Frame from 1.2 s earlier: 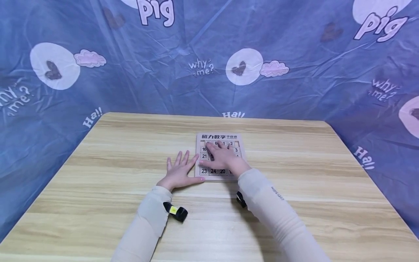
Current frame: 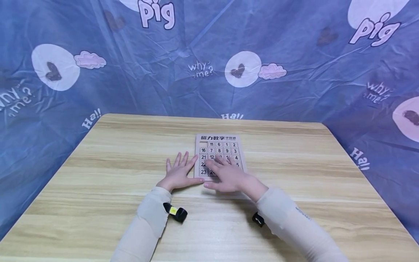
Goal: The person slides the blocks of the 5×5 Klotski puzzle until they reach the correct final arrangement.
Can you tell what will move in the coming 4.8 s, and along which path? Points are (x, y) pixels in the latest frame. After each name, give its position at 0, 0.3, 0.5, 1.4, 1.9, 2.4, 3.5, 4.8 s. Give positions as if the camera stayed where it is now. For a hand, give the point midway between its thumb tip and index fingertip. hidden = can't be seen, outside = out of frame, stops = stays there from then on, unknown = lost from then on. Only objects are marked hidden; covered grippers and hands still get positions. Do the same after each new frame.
number 10 tile: hidden (239, 172) (239, 172) (239, 172) (239, 172) hidden (238, 172) (231, 172)
right hand: (207, 172) (204, 186) (204, 189) (203, 186) unknown

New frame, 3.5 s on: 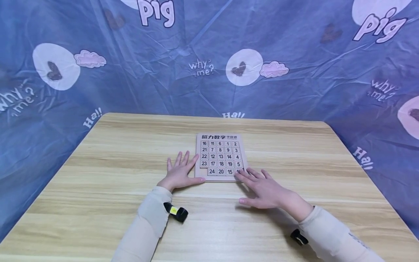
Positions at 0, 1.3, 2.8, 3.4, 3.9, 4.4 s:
right hand: (242, 188) (237, 170) (233, 161) (228, 160) (205, 154) (202, 152)

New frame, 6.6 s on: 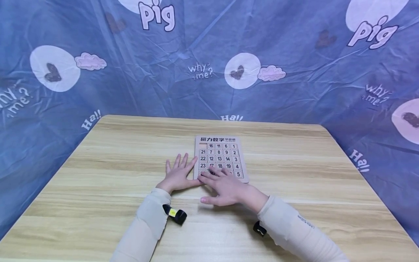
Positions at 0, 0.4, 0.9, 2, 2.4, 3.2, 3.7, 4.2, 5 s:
number 5 tile: (238, 174) (238, 174) (238, 174) (238, 174) (238, 174) (231, 174) stops
number 10 tile: hidden hidden hidden hidden (229, 174) (223, 173) stops
number 15 tile: (221, 174) (221, 174) (221, 174) (221, 174) (221, 174) (214, 173) stops
number 20 tile: (212, 174) (212, 174) (212, 174) (212, 174) (212, 174) (205, 173) stops
right hand: (203, 189) (202, 188) (201, 182) (226, 183) (241, 186) (236, 187) (233, 188) (233, 169) (230, 155)

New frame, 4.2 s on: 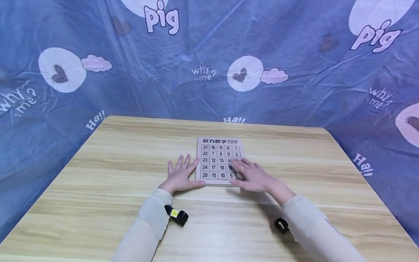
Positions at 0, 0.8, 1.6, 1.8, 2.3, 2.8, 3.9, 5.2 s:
right hand: (235, 171) (232, 157) (232, 164) unknown

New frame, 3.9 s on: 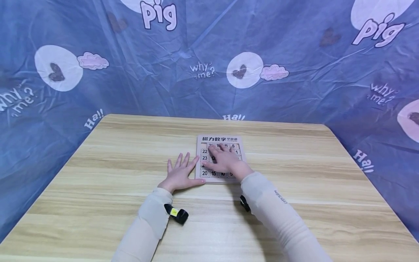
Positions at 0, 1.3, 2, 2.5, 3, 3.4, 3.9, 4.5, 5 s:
number 4 tile: hidden (240, 174) (240, 174) (240, 174) (240, 174) (240, 174) (237, 174) (232, 174) (231, 174)
number 5 tile: (231, 173) (231, 173) (231, 173) (231, 173) (231, 173) (231, 173) (227, 173) (223, 174) (223, 174)
number 10 tile: (223, 173) (223, 173) (223, 173) (223, 173) (223, 173) (223, 173) (219, 173) (214, 174) (214, 174)
number 15 tile: (213, 173) (213, 173) (213, 173) (213, 173) (213, 173) (213, 173) (210, 173) (205, 173) (205, 173)

